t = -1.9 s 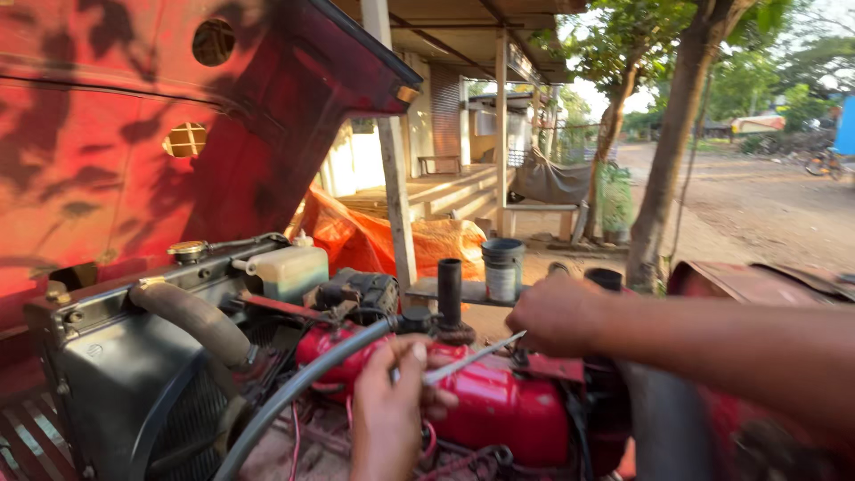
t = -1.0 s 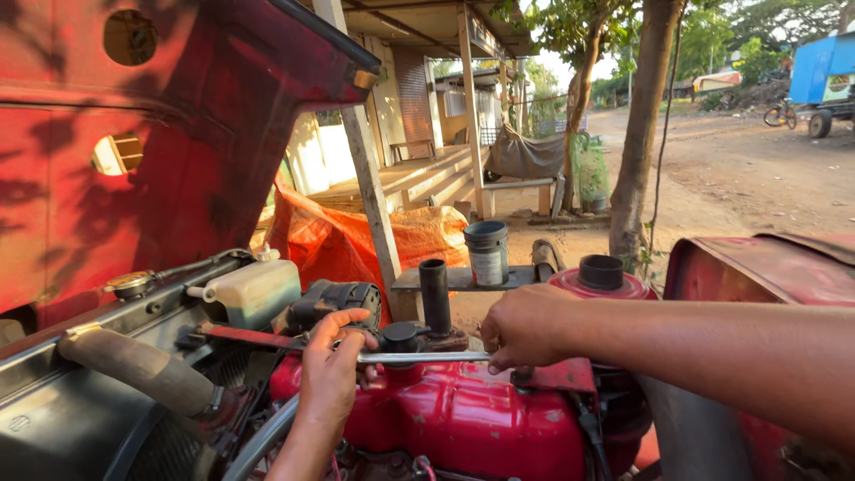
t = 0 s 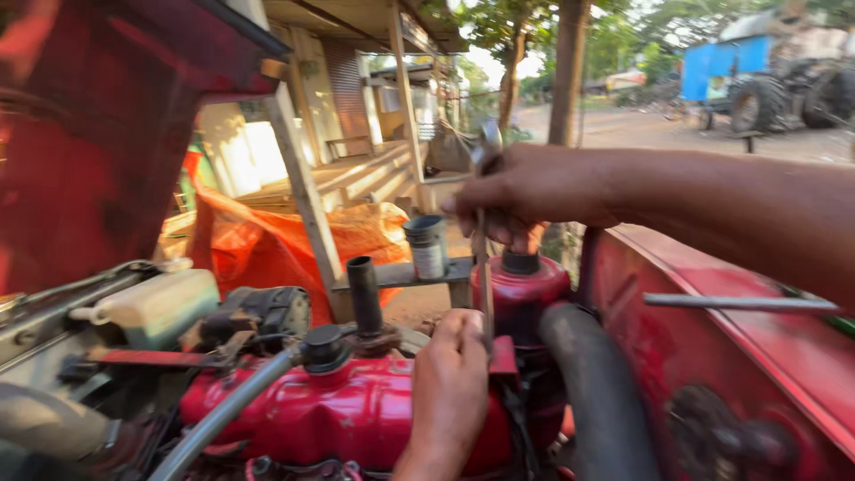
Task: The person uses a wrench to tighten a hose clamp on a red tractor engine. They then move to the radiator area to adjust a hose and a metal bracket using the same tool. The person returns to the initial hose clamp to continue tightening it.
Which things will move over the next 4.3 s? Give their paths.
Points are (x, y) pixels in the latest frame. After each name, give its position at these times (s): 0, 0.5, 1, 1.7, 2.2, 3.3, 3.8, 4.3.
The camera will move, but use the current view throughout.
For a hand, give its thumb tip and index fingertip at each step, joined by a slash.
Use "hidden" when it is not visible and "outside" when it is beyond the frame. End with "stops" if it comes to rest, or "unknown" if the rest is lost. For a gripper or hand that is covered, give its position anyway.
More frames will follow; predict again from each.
silver ring wrench: (482, 247) (542, 296) (541, 301) (577, 298) (596, 304) (600, 290) (586, 302) (583, 325)
left hand: (477, 324)/(478, 327) (552, 393)/(516, 337) (549, 403)/(534, 372) (568, 402)/(549, 375) (565, 411)/(553, 383) (572, 398)/(556, 374) (571, 390)/(555, 365) (578, 395)/(558, 371)
right hand: (454, 201)/(480, 233) (524, 260)/(533, 287) (521, 267)/(524, 298) (564, 286)/(578, 302) (589, 379)/(621, 340) outside unknown

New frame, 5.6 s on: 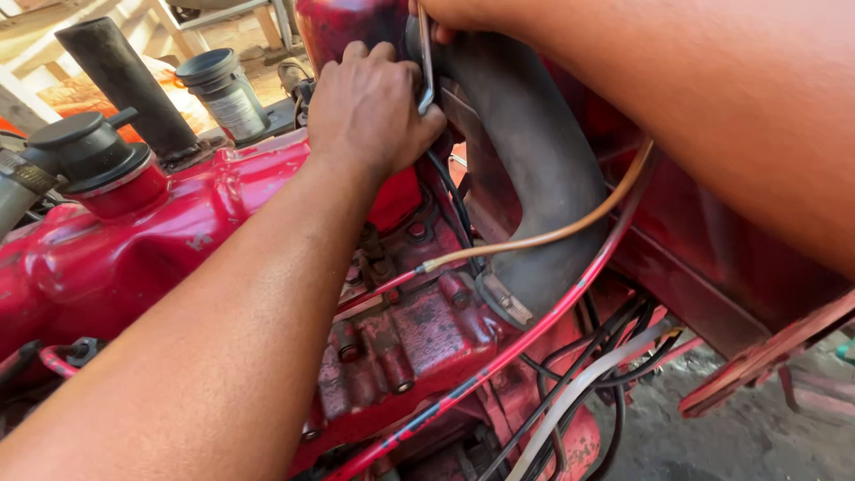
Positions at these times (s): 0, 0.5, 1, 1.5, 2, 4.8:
silver ring wrench: (423, 27) outside outside outside (434, 17) hidden

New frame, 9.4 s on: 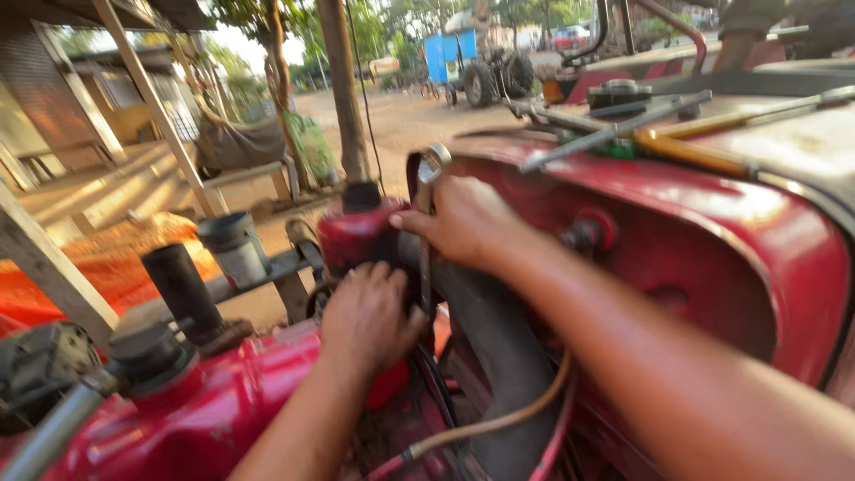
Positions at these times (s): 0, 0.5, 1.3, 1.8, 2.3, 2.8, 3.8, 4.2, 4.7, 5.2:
silver ring wrench: (425, 234) (414, 223) (404, 218) (420, 224) (428, 222) (424, 225) (421, 221) (448, 297) (449, 270) (485, 341)
left hand: (424, 314)/(399, 296) (430, 320)/(400, 298) (426, 318)/(398, 301) (423, 319)/(406, 301) (426, 312)/(402, 297) (425, 312)/(410, 298) (431, 321)/(405, 318) (426, 322)/(399, 300) (425, 326)/(398, 308) (425, 326)/(396, 296)
right hand: (399, 228)/(450, 239) (384, 198)/(425, 211) (373, 186)/(409, 206) (395, 206)/(428, 231) (408, 161)/(414, 191) (398, 173)/(394, 205) (426, 139)/(425, 177) (489, 198)/(475, 247) (435, 226)/(439, 272) (452, 307)/(433, 328)

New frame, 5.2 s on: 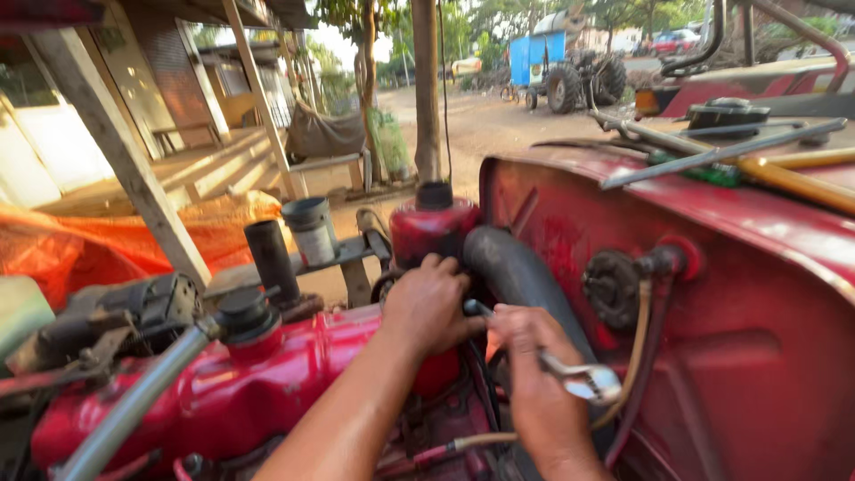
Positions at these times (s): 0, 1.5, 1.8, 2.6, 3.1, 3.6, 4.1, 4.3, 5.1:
silver ring wrench: (541, 354) (493, 260) (462, 217) (460, 249) (451, 240) (473, 245) (457, 235) (450, 239) (488, 227)
left hand: (480, 333)/(456, 301) (478, 340)/(455, 309) (475, 325)/(453, 308) (466, 333)/(442, 317) (469, 323)/(441, 314) (475, 332)/(453, 305) (464, 325)/(444, 297) (466, 326)/(447, 297) (474, 316)/(451, 301)
right hand: (514, 316)/(492, 334) (468, 285)/(486, 289) (446, 242)/(478, 269) (440, 240)/(457, 265) (413, 244)/(438, 271) (456, 270)/(479, 281) (433, 256)/(447, 259) (435, 257)/(452, 269) (461, 245)/(475, 269)

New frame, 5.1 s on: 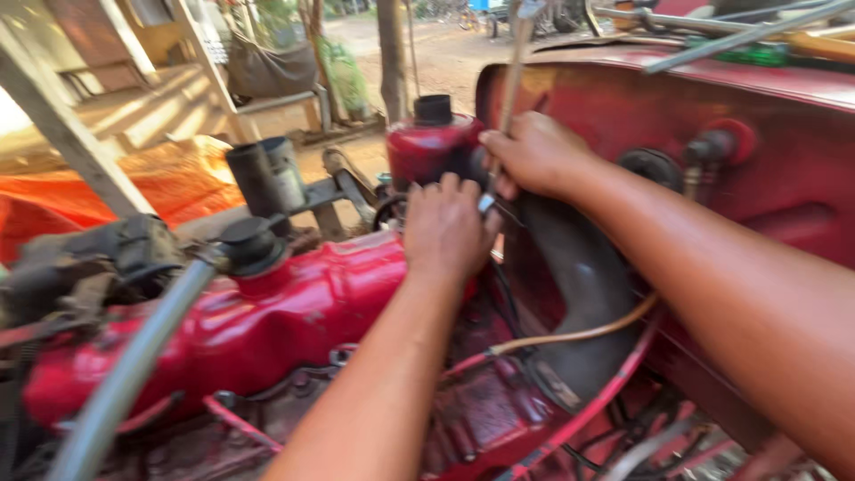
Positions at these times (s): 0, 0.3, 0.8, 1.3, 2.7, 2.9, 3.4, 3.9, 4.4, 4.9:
silver ring wrench: (506, 114) (519, 105) (488, 117) (478, 121) (541, 194) (551, 150) (553, 162) (514, 135) (480, 127) (471, 127)
left hand: (493, 213)/(467, 200) (498, 217)/(474, 201) (491, 227)/(458, 200) (499, 237)/(474, 200) (492, 234)/(474, 203) (489, 236)/(472, 217) (477, 241)/(464, 214) (496, 227)/(451, 188) (499, 229)/(446, 196) (500, 224)/(448, 195)
right hand: (476, 137)/(490, 165) (494, 133)/(501, 166) (474, 140)/(493, 169) (472, 159)/(490, 179) (497, 184)/(504, 193) (504, 151)/(507, 168) (507, 135)/(500, 157) (481, 146)/(498, 168) (452, 149)/(481, 179) (445, 142)/(475, 171)

